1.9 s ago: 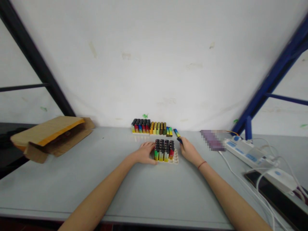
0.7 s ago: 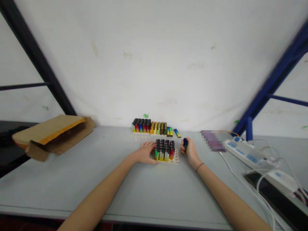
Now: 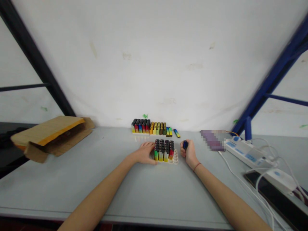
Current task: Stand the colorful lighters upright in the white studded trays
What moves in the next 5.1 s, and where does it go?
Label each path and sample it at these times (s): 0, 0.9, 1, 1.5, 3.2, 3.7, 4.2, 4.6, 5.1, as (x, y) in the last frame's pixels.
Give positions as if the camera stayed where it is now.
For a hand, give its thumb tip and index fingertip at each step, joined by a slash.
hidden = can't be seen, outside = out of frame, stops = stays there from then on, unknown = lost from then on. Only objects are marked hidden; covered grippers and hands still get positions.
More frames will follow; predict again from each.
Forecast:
blue and yellow lighter: (185, 145) (176, 148) (174, 150) (172, 151) stops
blue and yellow lighter: (177, 133) (177, 133) (177, 133) (177, 133) (182, 142) (181, 142) (182, 144) (181, 145) (178, 139)
right hand: (186, 140)/(183, 146) (177, 142)/(175, 143) (175, 145)/(172, 145) (173, 150)/(171, 147) (182, 137)/(181, 143) (182, 138)/(181, 145) (182, 139)/(181, 144) (183, 141)/(181, 145) (179, 137)/(177, 136)

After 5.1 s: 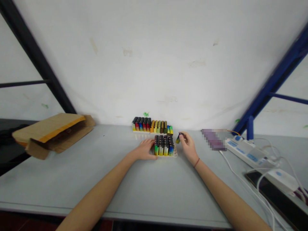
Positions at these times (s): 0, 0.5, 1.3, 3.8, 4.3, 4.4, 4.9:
green and yellow lighter: (171, 130) (171, 130) (174, 130) hidden (181, 140) (181, 140) (176, 141)
right hand: (180, 135)/(178, 134) (177, 139)/(173, 136) (173, 134)/(173, 134) unknown

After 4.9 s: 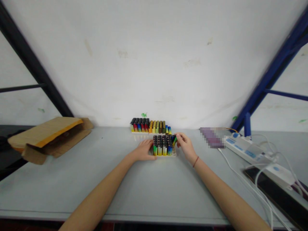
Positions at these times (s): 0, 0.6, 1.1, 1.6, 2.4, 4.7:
blue and yellow lighter: (169, 130) (169, 130) (173, 132) (177, 139) (180, 136) hidden
right hand: (177, 134)/(174, 136) (178, 134)/(177, 135) (175, 137)/(174, 136) (180, 142)/(178, 140) (177, 134)/(176, 138) unknown

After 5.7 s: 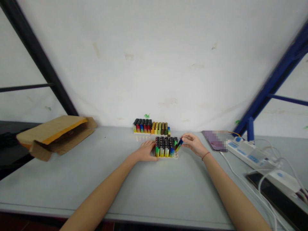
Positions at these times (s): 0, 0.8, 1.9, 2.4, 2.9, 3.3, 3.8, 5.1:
blue and yellow lighter: (169, 131) (169, 131) (170, 132) (175, 135) (176, 136) (182, 140) (186, 137) hidden
right hand: (182, 139)/(183, 138) (178, 142)/(179, 143) (169, 137)/(167, 132) (174, 138)/(173, 138) (174, 138)/(174, 138) (181, 141)/(181, 141) (182, 136)/(181, 136) unknown

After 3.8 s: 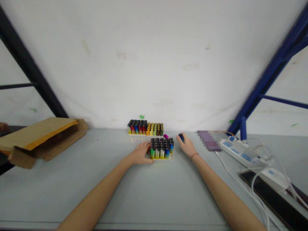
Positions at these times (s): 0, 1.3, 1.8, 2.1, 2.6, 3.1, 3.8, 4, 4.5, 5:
blue and yellow lighter: (181, 138) hidden hidden hidden (179, 144) (174, 150) (173, 151) stops

